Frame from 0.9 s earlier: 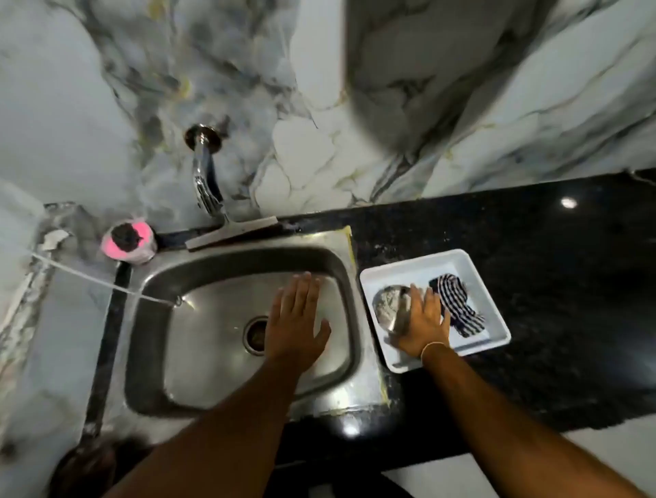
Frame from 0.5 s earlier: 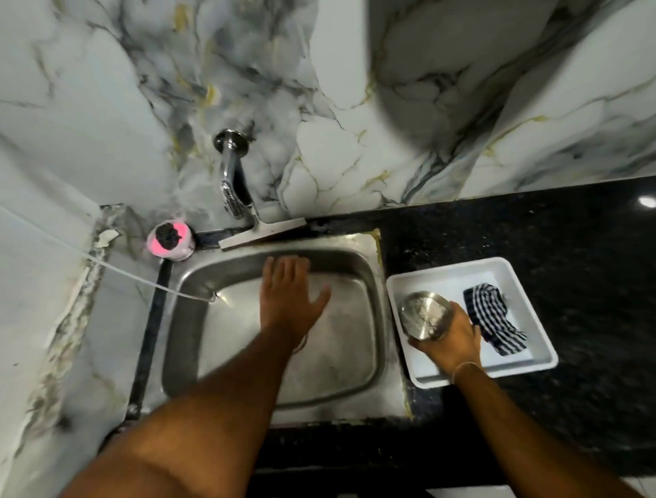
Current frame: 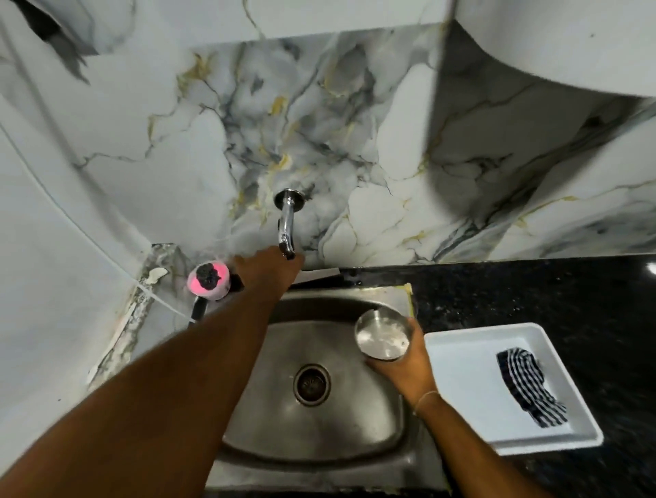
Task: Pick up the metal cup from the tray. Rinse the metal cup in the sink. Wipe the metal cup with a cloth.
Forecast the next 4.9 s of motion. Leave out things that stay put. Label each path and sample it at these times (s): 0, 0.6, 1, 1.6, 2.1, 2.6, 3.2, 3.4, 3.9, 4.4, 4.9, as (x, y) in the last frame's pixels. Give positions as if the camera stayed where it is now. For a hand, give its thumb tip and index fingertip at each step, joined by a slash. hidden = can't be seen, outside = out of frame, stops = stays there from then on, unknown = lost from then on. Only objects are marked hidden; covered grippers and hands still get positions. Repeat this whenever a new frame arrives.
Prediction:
round metal cup: (382, 335) (287, 296) (299, 304) (296, 300) (306, 310) (315, 331) (329, 328) (348, 330) (364, 329) (345, 337) (365, 332)
black and white checked cloth: (531, 386) (531, 386) (531, 386) (531, 386) (531, 386) (531, 386) (531, 386) (531, 386) (531, 386) (515, 367) (488, 351)
left hand: (300, 254)/(285, 268) (300, 260)/(292, 266) (299, 258)/(287, 269) (304, 259)/(287, 253) (307, 256)/(285, 261) (307, 254)/(287, 258) (302, 255)/(289, 259) (292, 272)/(298, 274) (357, 315)/(382, 326) (368, 341)/(339, 318) (348, 299)/(371, 322)
right hand: (362, 365)/(398, 320) (271, 321)/(297, 274) (286, 333)/(310, 284) (281, 327)/(308, 280) (292, 338)/(321, 288) (299, 354)/(324, 306) (340, 310)/(324, 320) (367, 311)/(327, 328) (390, 335)/(385, 374) (511, 382)/(533, 361) (489, 338)/(479, 337)

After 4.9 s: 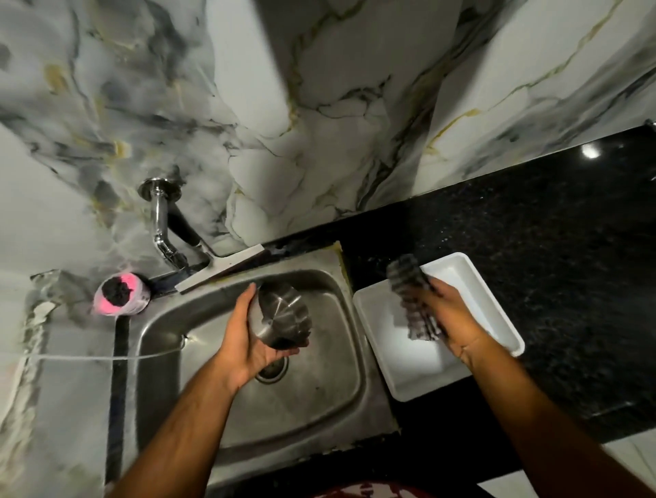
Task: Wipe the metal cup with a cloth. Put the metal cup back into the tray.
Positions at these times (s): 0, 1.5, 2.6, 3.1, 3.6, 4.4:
round metal cup: (280, 315) (266, 347) (266, 365) (288, 374) (383, 354) (416, 322)
black and white checked cloth: (413, 296) (314, 392) (335, 384) (347, 371) (473, 327) (446, 298)
left hand: (252, 287)/(287, 301) (262, 391)/(255, 302) (283, 414)/(267, 314) (319, 425)/(322, 373) (392, 398)/(357, 360) (423, 351)/(404, 309)
right hand: (404, 288)/(399, 286) (268, 359)/(260, 368) (285, 363)/(275, 364) (336, 318)/(320, 350) (470, 335)/(461, 322) (447, 316)/(454, 288)

